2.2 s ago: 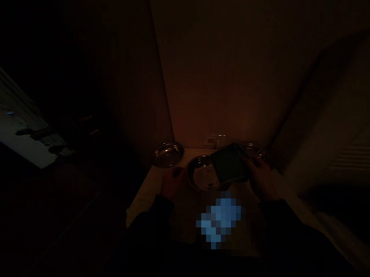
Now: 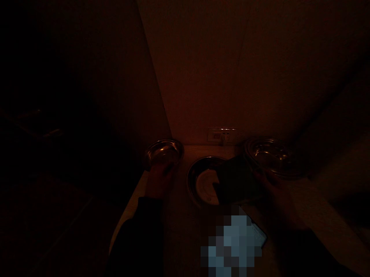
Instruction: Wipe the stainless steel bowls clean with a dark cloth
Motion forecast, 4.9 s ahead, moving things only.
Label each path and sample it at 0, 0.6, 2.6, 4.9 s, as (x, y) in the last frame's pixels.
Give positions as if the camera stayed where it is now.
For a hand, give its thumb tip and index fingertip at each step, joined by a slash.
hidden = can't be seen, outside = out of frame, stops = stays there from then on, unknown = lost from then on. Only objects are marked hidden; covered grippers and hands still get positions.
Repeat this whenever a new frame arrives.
left hand: (173, 167)/(174, 163) (170, 165)/(170, 161) (162, 160)/(160, 158) (185, 172)/(188, 170)

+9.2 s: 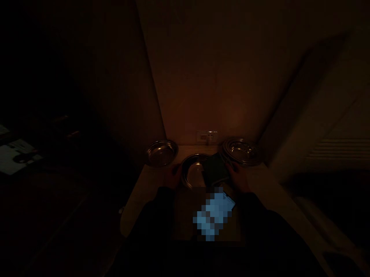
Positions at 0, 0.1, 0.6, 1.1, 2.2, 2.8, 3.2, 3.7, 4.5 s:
dark green cloth: (215, 170) (215, 170) (215, 170) (216, 172) (215, 156) (205, 142) (206, 143) (211, 143) (202, 141)
left hand: (181, 166)/(182, 165) (181, 166)/(182, 165) (181, 167)/(182, 166) (181, 167)/(181, 166) (206, 139)/(211, 147) (190, 134)/(190, 131) (189, 139)/(187, 134) (202, 148)/(203, 145) (198, 135)/(197, 134)

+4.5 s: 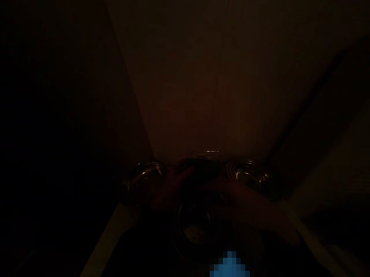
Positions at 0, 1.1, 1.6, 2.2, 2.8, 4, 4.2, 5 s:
dark green cloth: (202, 177) (225, 187) (225, 189) (201, 235) (187, 239) (191, 213) (190, 214) (187, 227)
stainless steel bowl: (201, 225) (200, 222) (203, 220) (203, 219) (206, 223) (206, 218) (206, 219) (203, 218)
left hand: (195, 166)/(194, 161) (169, 192)/(171, 188) (175, 199)/(183, 196) (176, 202)/(183, 198) (176, 202)/(182, 199) (173, 202)/(181, 199) stops
right hand: (210, 201)/(195, 190) (233, 176)/(228, 167) (230, 201)/(225, 185) (209, 236)/(201, 220) (188, 253)/(181, 233) (184, 219)/(190, 217) (188, 217)/(192, 212) (181, 236)/(181, 226)

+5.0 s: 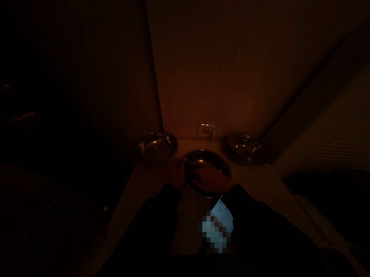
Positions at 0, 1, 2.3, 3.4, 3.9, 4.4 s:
dark green cloth: (196, 176) (194, 182) (195, 185) (197, 173) (204, 183) (200, 182)
right hand: (193, 180)/(191, 177) (192, 186)/(187, 182) (200, 194)/(186, 189) (201, 179)/(189, 174) (214, 192)/(199, 192) (206, 191)/(195, 185)

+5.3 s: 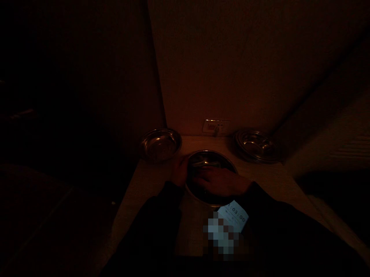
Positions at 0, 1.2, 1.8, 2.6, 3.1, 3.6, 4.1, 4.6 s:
right hand: (195, 180)/(195, 180) (206, 191)/(196, 193) (200, 173)/(195, 168) (202, 187)/(193, 186) (204, 170)/(202, 167) (199, 181)/(193, 178) (202, 184)/(194, 181) (203, 182)/(192, 180)

